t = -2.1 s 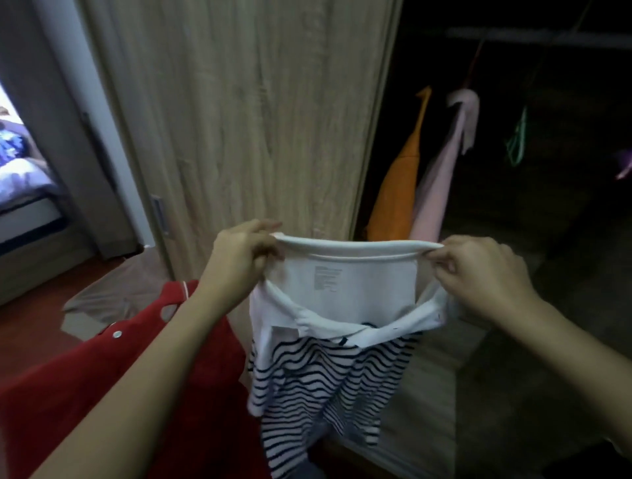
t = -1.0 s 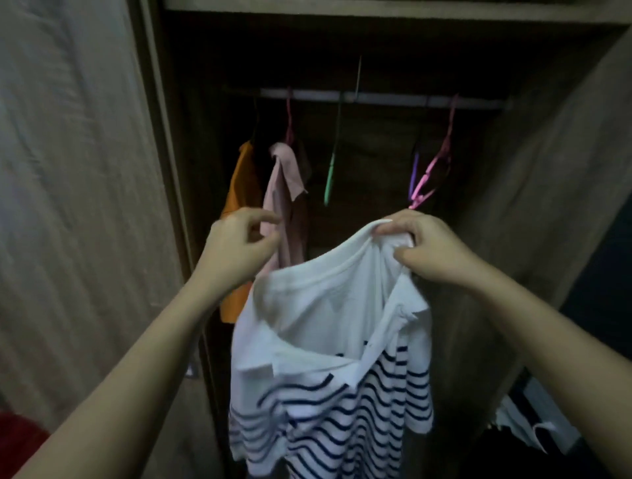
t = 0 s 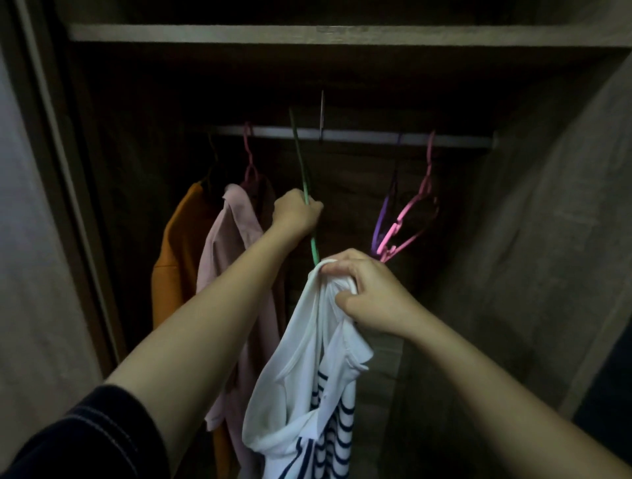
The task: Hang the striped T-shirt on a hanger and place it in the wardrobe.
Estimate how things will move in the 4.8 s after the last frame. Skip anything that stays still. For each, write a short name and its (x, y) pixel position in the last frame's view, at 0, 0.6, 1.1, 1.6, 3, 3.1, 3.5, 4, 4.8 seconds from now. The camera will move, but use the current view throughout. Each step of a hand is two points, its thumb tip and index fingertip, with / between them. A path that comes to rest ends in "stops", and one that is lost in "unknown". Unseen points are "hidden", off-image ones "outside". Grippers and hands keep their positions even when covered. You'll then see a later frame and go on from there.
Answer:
white and navy striped shirt: (316, 395) (280, 442) (281, 440) outside outside outside outside outside outside
green plastic hanger: (308, 207) (228, 225) (74, 394) (127, 429) (249, 418) (254, 377) (251, 379) (218, 321) (231, 283)
left hand: (312, 206)/(307, 207) (195, 265)/(201, 244) (29, 397)/(35, 422) (78, 449)/(110, 445) (145, 415)/(150, 414) (164, 430)/(170, 424) (104, 444)/(96, 422) (27, 356)/(67, 364) (79, 349)/(42, 380)
right hand: (340, 293)/(314, 267) (298, 320)/(285, 293) (312, 341)/(313, 303) (160, 401)/(173, 356) (271, 401)/(318, 410) (276, 375)/(316, 395) (290, 373)/(333, 392) (344, 342)/(345, 343) (195, 288)/(206, 288)

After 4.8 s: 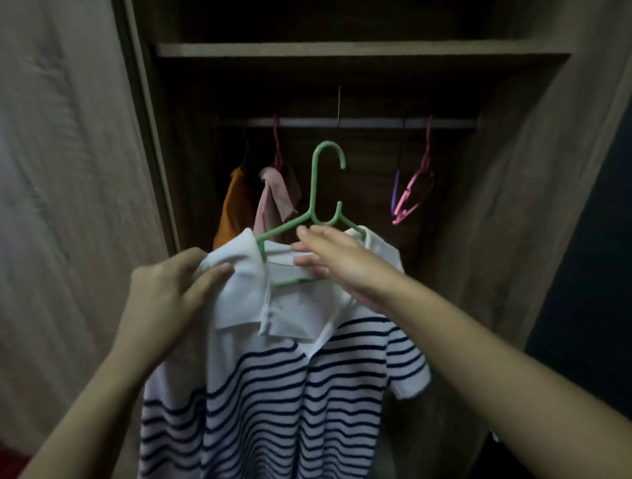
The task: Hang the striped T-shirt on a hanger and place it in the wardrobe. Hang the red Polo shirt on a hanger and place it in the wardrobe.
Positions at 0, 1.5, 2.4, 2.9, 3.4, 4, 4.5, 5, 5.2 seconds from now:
white and navy striped shirt: (281, 380) (328, 291) (303, 270) stops
green plastic hanger: (321, 222) (316, 149) hidden hidden hidden hidden (312, 151) stops
red polo shirt with white trim: (12, 464) (12, 464) (12, 464) outside outside outside (215, 455) (357, 386) (399, 365)
left hand: (237, 265)/(211, 287) (336, 206)/(318, 185) outside outside outside outside (116, 334)/(145, 320) (329, 238)/(330, 225) (373, 174)/(373, 173)
right hand: (292, 229)/(291, 234) (317, 163)/(319, 148) outside outside outside (122, 333)/(109, 339) (331, 328)/(294, 320) (401, 276)/(374, 273) (409, 266)/(378, 260)

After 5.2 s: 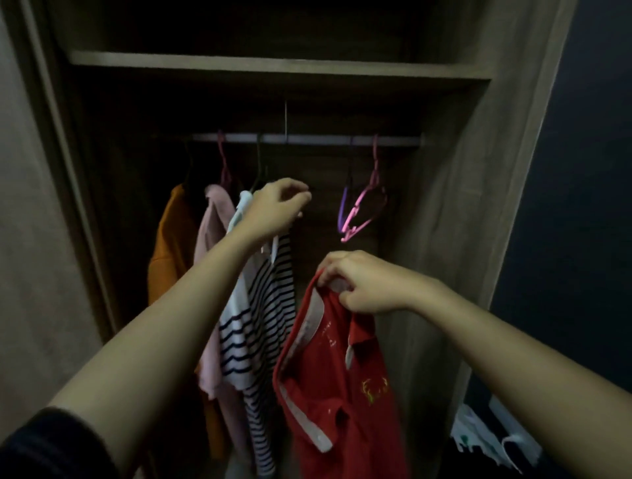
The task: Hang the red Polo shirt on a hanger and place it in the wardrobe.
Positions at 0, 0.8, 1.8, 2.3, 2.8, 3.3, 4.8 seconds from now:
red polo shirt with white trim: (341, 395) (344, 337) (277, 400) outside outside outside (253, 438)
purple plastic hanger: (343, 205) (317, 227) (160, 332) (147, 321) (214, 316) (226, 307) (268, 263)
left hand: (312, 192)/(313, 191) (317, 185)/(313, 192) (132, 358)/(163, 339) (116, 335)/(109, 305) (141, 429)/(155, 372) (207, 410)/(227, 367) (151, 319)/(169, 303)
right hand: (348, 288)/(318, 282) (362, 265)/(338, 251) (263, 304)/(245, 277) (187, 267)/(234, 276) (249, 268)/(273, 274) (263, 287)/(281, 306) (356, 264)/(360, 274)

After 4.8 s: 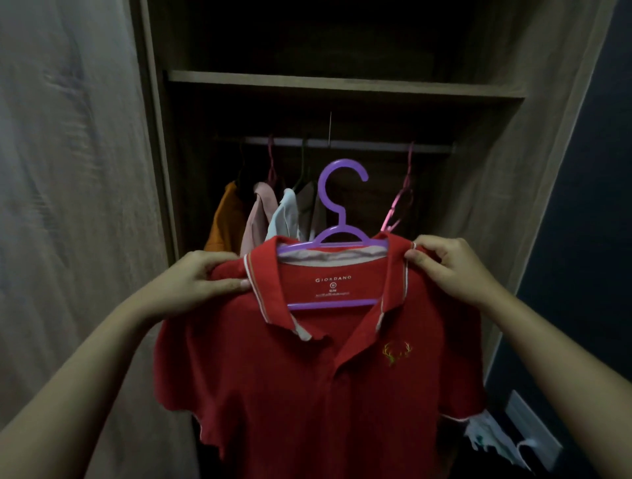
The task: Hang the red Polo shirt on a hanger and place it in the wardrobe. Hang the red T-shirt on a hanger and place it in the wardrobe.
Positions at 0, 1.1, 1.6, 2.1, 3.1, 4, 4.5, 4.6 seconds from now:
white and navy striped shirt: (288, 217) (288, 217) (288, 217) (288, 217) (313, 274) (201, 447) stops
red polo shirt with white trim: (326, 380) (322, 366) (361, 281) (367, 257) (346, 251) stops
purple plastic hanger: (338, 247) (327, 251) (356, 191) (358, 150) (356, 158) stops
pink plastic hanger: (400, 202) (400, 202) (408, 202) (414, 200) (401, 210) stops
left hand: (251, 284)/(256, 275) (303, 288)/(293, 291) (353, 207)/(340, 216) (364, 180)/(354, 180) (310, 198)/(299, 196) (65, 369)/(66, 356) outside outside
right hand: (408, 251)/(406, 262) (374, 232)/(380, 225) (402, 220)/(412, 209) (417, 219)/(418, 206) (407, 227)/(429, 198) (129, 353)/(129, 309) outside outside

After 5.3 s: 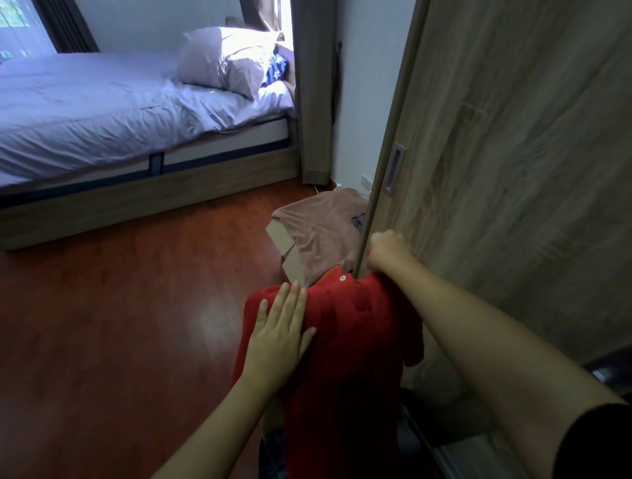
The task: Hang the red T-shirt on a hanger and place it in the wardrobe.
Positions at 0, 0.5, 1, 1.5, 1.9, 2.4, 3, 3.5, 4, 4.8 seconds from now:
red shirt with yellow trim: (341, 365) (499, 458) hidden hidden hidden hidden hidden hidden hidden hidden
left hand: (311, 321)/(298, 290) (432, 244)/(425, 201) outside outside outside unknown
right hand: (373, 254)/(379, 243) (495, 227)/(491, 180) outside unknown

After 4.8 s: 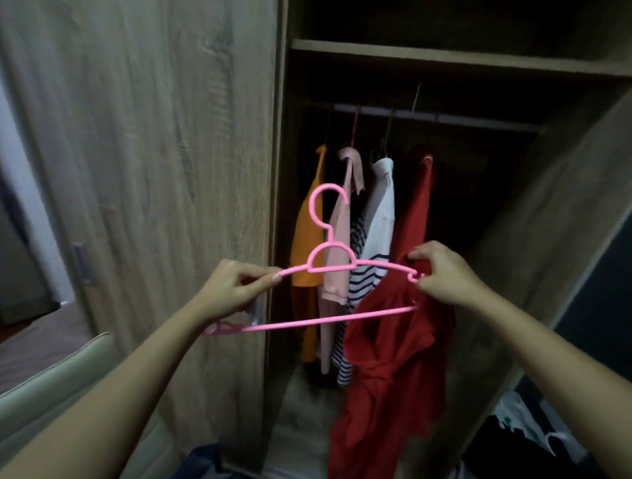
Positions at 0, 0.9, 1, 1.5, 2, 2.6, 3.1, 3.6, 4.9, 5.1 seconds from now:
red shirt with yellow trim: (395, 370) (406, 381) (404, 383) (372, 404) (332, 367) (331, 341) (323, 320) (357, 337) (472, 245) (468, 237)
pink plastic hanger: (331, 277) (339, 242) (365, 245) (365, 269) (377, 235) (353, 194) (322, 151) (416, 204) (491, 140) (487, 137)
left hand: (284, 278)/(287, 282) (339, 383)/(334, 345) (325, 381)/(320, 337) (290, 285)/(294, 285) (276, 249)/(243, 253) (257, 212)/(259, 213) (235, 186)/(227, 186) (340, 224)/(318, 230) (448, 192)/(439, 172) (456, 190)/(445, 169)
right hand: (418, 283)/(409, 258) (379, 209)/(391, 221) (401, 211)/(404, 219) (390, 252)/(409, 262) (417, 229)/(414, 231) (449, 212)/(437, 225) (475, 319)/(481, 323) (440, 204)/(430, 206) (480, 167)/(479, 155) (477, 166)/(475, 155)

